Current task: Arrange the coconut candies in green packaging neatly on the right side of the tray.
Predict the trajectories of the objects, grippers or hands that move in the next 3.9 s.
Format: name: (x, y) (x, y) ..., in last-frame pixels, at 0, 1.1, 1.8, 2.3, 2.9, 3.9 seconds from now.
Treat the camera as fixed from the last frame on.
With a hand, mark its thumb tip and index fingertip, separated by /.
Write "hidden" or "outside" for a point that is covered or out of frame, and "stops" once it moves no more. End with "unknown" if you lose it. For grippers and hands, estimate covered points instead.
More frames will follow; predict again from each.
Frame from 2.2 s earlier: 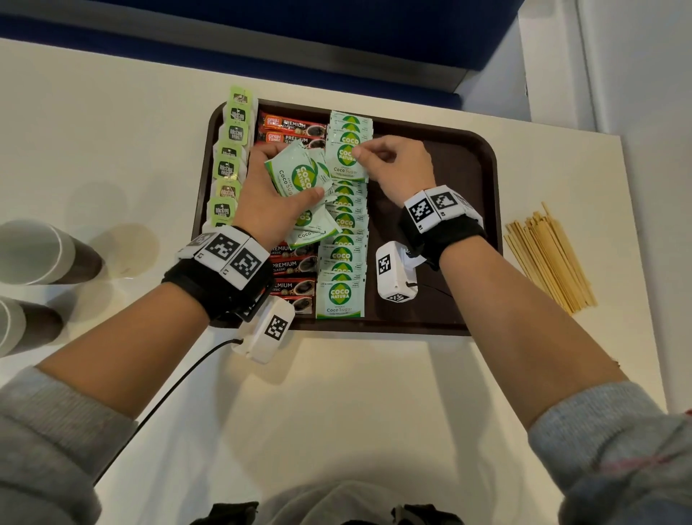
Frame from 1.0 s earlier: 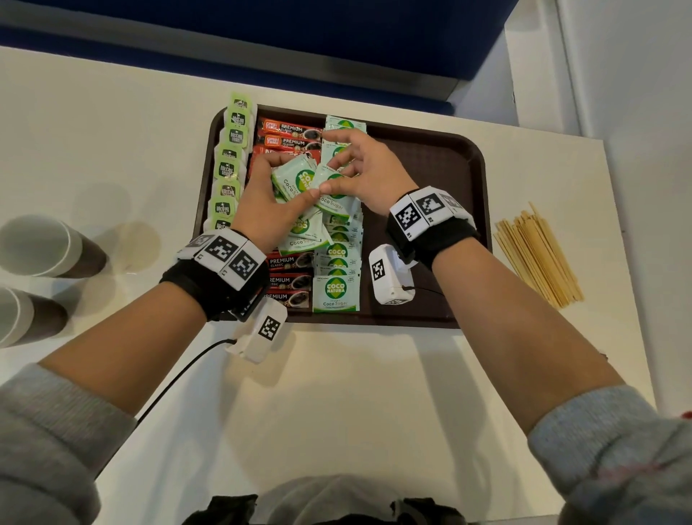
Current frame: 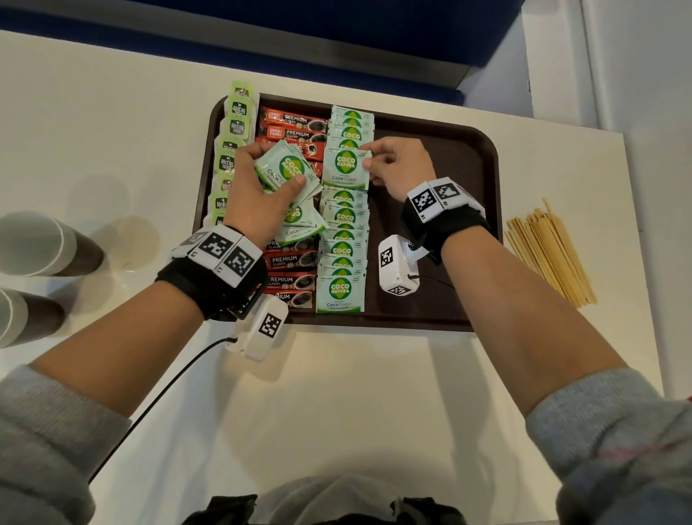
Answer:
bunch of green coconut candy packets: (292, 189) (301, 191) (303, 200) (300, 198) stops
green coconut candy packet: (288, 171) (299, 173) (335, 175) (332, 170) (349, 178) (347, 180)
left hand: (300, 175)/(271, 151) (315, 178)/(284, 154) (320, 182)/(293, 154) (313, 176)/(285, 147) (302, 180)/(273, 155) (304, 180)/(276, 155)
right hand: (364, 160)/(359, 150) (353, 154)/(363, 153) (332, 169)/(322, 155) (335, 167)/(341, 150) (364, 170)/(359, 159) (366, 179)/(372, 162)

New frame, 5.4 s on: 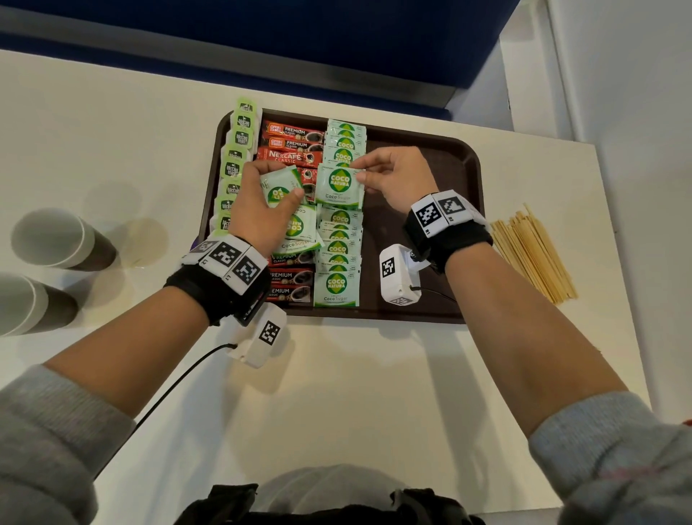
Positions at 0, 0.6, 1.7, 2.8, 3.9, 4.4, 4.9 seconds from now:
bunch of green coconut candy packets: (290, 209) (289, 210) (290, 212) (290, 212) (319, 209) (318, 210) (311, 204)
green coconut candy packet: (339, 185) (344, 202) (342, 209) (343, 193) stops
green coconut candy packet: (281, 191) (282, 191) (282, 194) (282, 193) (317, 191) (315, 193) (306, 186)
left hand: (301, 187)/(280, 169) (301, 188)/(278, 169) (306, 191)/(279, 171) (306, 191)/(279, 171) (336, 199)/(318, 170) (334, 200)/(316, 173) (324, 192)/(305, 165)
right hand: (354, 177)/(351, 168) (360, 194)/(358, 187) (345, 215)/(360, 193) (355, 194)/(368, 178) (357, 190)/(366, 169) (355, 196)/(364, 167) (353, 185)/(363, 167)

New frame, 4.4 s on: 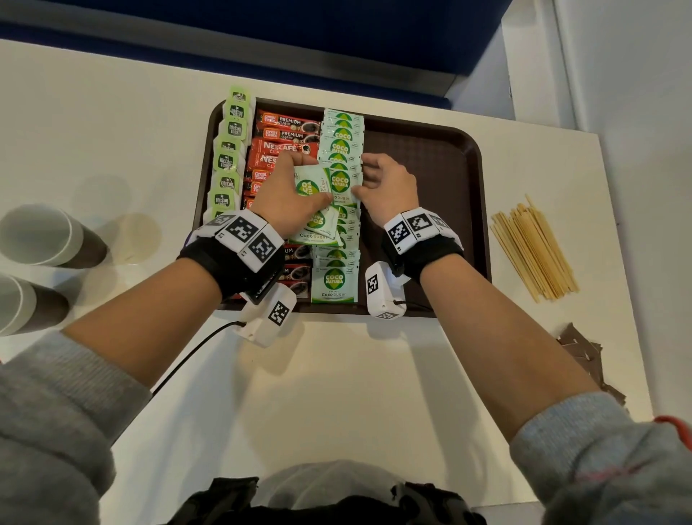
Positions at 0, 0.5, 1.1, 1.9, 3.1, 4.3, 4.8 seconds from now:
bunch of green coconut candy packets: (315, 203) (308, 197) (315, 209) (303, 222) (311, 239) (316, 227) (305, 234)
green coconut candy packet: (311, 186) (302, 179) (313, 189) (334, 180) (341, 201) (339, 201) hidden
left hand: (331, 193)/(312, 165) (321, 185)/(301, 157) (330, 200)/(309, 162) (311, 184)/(306, 186) (320, 208)/(310, 182) (324, 195)/(311, 172) (319, 190)/(305, 180)
right hand: (353, 188)/(362, 159) (351, 177)/(361, 158) (335, 171)/(337, 179) (335, 176)/(335, 174) (354, 208)/(361, 179) (327, 183)/(335, 195) (333, 196)/(329, 179)

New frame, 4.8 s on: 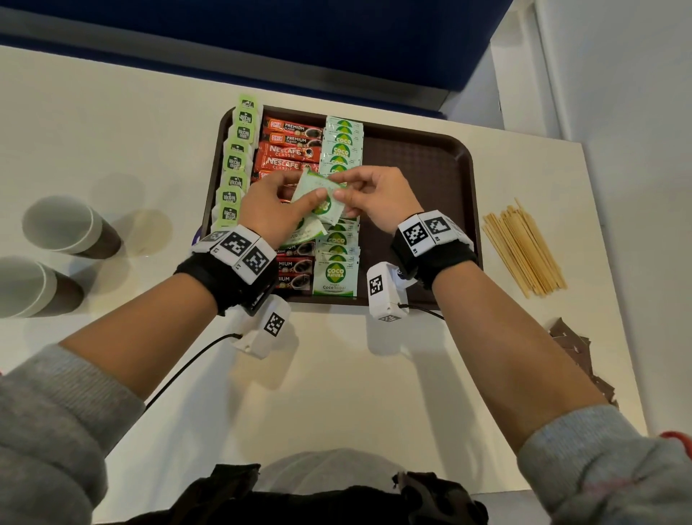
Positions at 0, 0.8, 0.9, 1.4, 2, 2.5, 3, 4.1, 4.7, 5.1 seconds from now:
bunch of green coconut candy packets: (308, 228) (304, 234) (305, 232) (306, 237) (313, 244) (315, 244) hidden hidden hidden hidden
green coconut candy packet: (319, 198) (331, 199) (334, 198) (343, 206) (339, 206) (340, 206) hidden (340, 198) (340, 198) hidden
green coconut candy packet: hidden hidden hidden hidden hidden hidden (326, 224) (341, 216) (340, 217) (345, 220)
left hand: (322, 187)/(308, 178) (323, 195)/(323, 185) (322, 191)/(323, 176) (318, 196)/(313, 179) (329, 207)/(322, 190) (336, 207)/(322, 182) (329, 199)/(321, 173) (319, 208)/(315, 194) (326, 213)/(325, 209) (367, 225)/(359, 198)
right hand: (334, 194)/(331, 178) (339, 192)/(345, 185) (345, 198)/(352, 191) (358, 206)/(363, 195) (355, 213)/(360, 191) (354, 213)/(362, 194) (331, 193)/(338, 212) (358, 210)/(361, 209) (359, 220)/(364, 204) (396, 219)/(406, 207)

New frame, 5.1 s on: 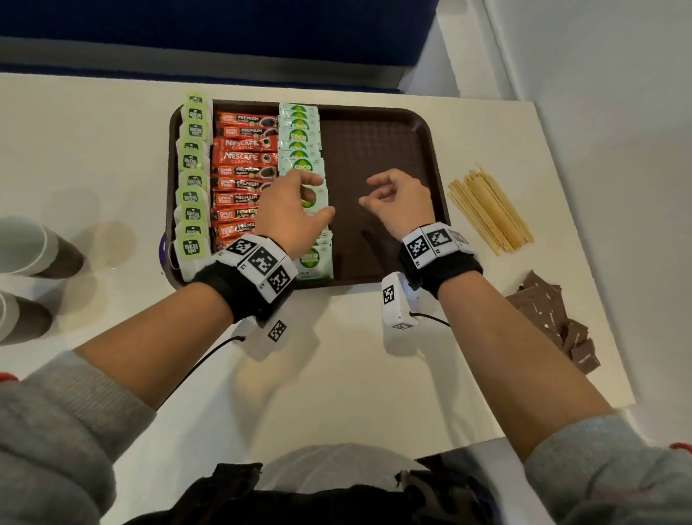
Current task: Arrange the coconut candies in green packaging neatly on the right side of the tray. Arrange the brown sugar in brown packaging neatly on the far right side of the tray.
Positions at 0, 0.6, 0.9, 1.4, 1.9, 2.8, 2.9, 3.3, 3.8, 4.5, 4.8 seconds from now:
bunch of brown sugar packets: (545, 311) (540, 325) (536, 322) (531, 313) (514, 291) (395, 234) (405, 233) (353, 212) (316, 195) (318, 173) (310, 169)
left hand: (332, 204)/(319, 179) (521, 335)/(505, 289) (530, 328)/(509, 286) (525, 303)/(500, 292) (527, 278)/(498, 264) (397, 229)/(376, 223) (400, 222)/(373, 218) (350, 196)/(328, 193) (303, 192)/(302, 187) (296, 146)/(314, 159) (334, 168)/(310, 160)
right hand: (360, 196)/(368, 183) (533, 340)/(567, 291) (526, 344)/(553, 295) (528, 316)/(540, 294) (512, 287)/(514, 259) (458, 217)/(462, 193) (435, 215)/(437, 193) (363, 219)/(369, 209) (346, 180)/(356, 163) (329, 157)/(338, 150) (329, 146)/(334, 159)

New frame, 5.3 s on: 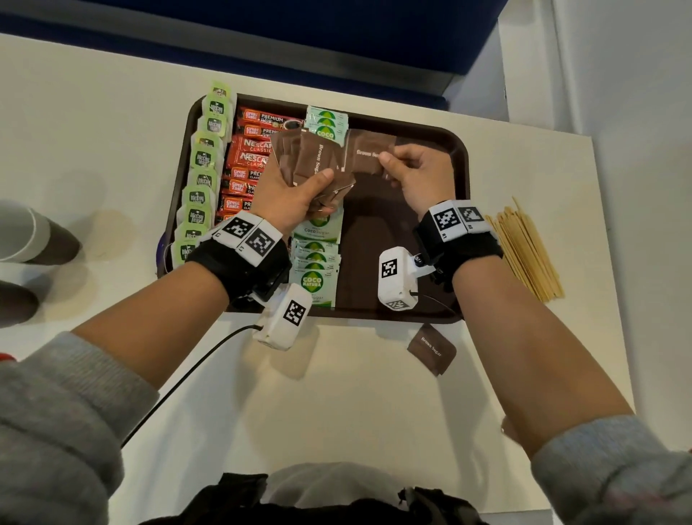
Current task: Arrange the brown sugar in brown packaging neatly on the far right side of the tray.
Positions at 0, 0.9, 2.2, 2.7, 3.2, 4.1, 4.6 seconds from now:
bunch of brown sugar packets: (313, 167) (319, 152) (321, 154) (318, 157) (309, 158) stops
brown sugar packet: (370, 153) (373, 150) (371, 137) stops
brown sugar packet: (320, 159) (325, 143) (329, 150) (356, 155) (358, 155) (359, 167) (375, 167)
left hand: (329, 176)/(320, 161) (336, 155)/(329, 142) (340, 164)/(326, 146) (340, 161)/(330, 146) (339, 160)/(319, 146) (340, 170)/(321, 150) (329, 168)/(307, 148)
right hand: (378, 155)/(378, 157) (368, 156)/(376, 146) (352, 132)/(354, 156) (351, 156)/(346, 156) (366, 152)/(362, 137) (365, 172)/(367, 152) (385, 155)/(383, 145)

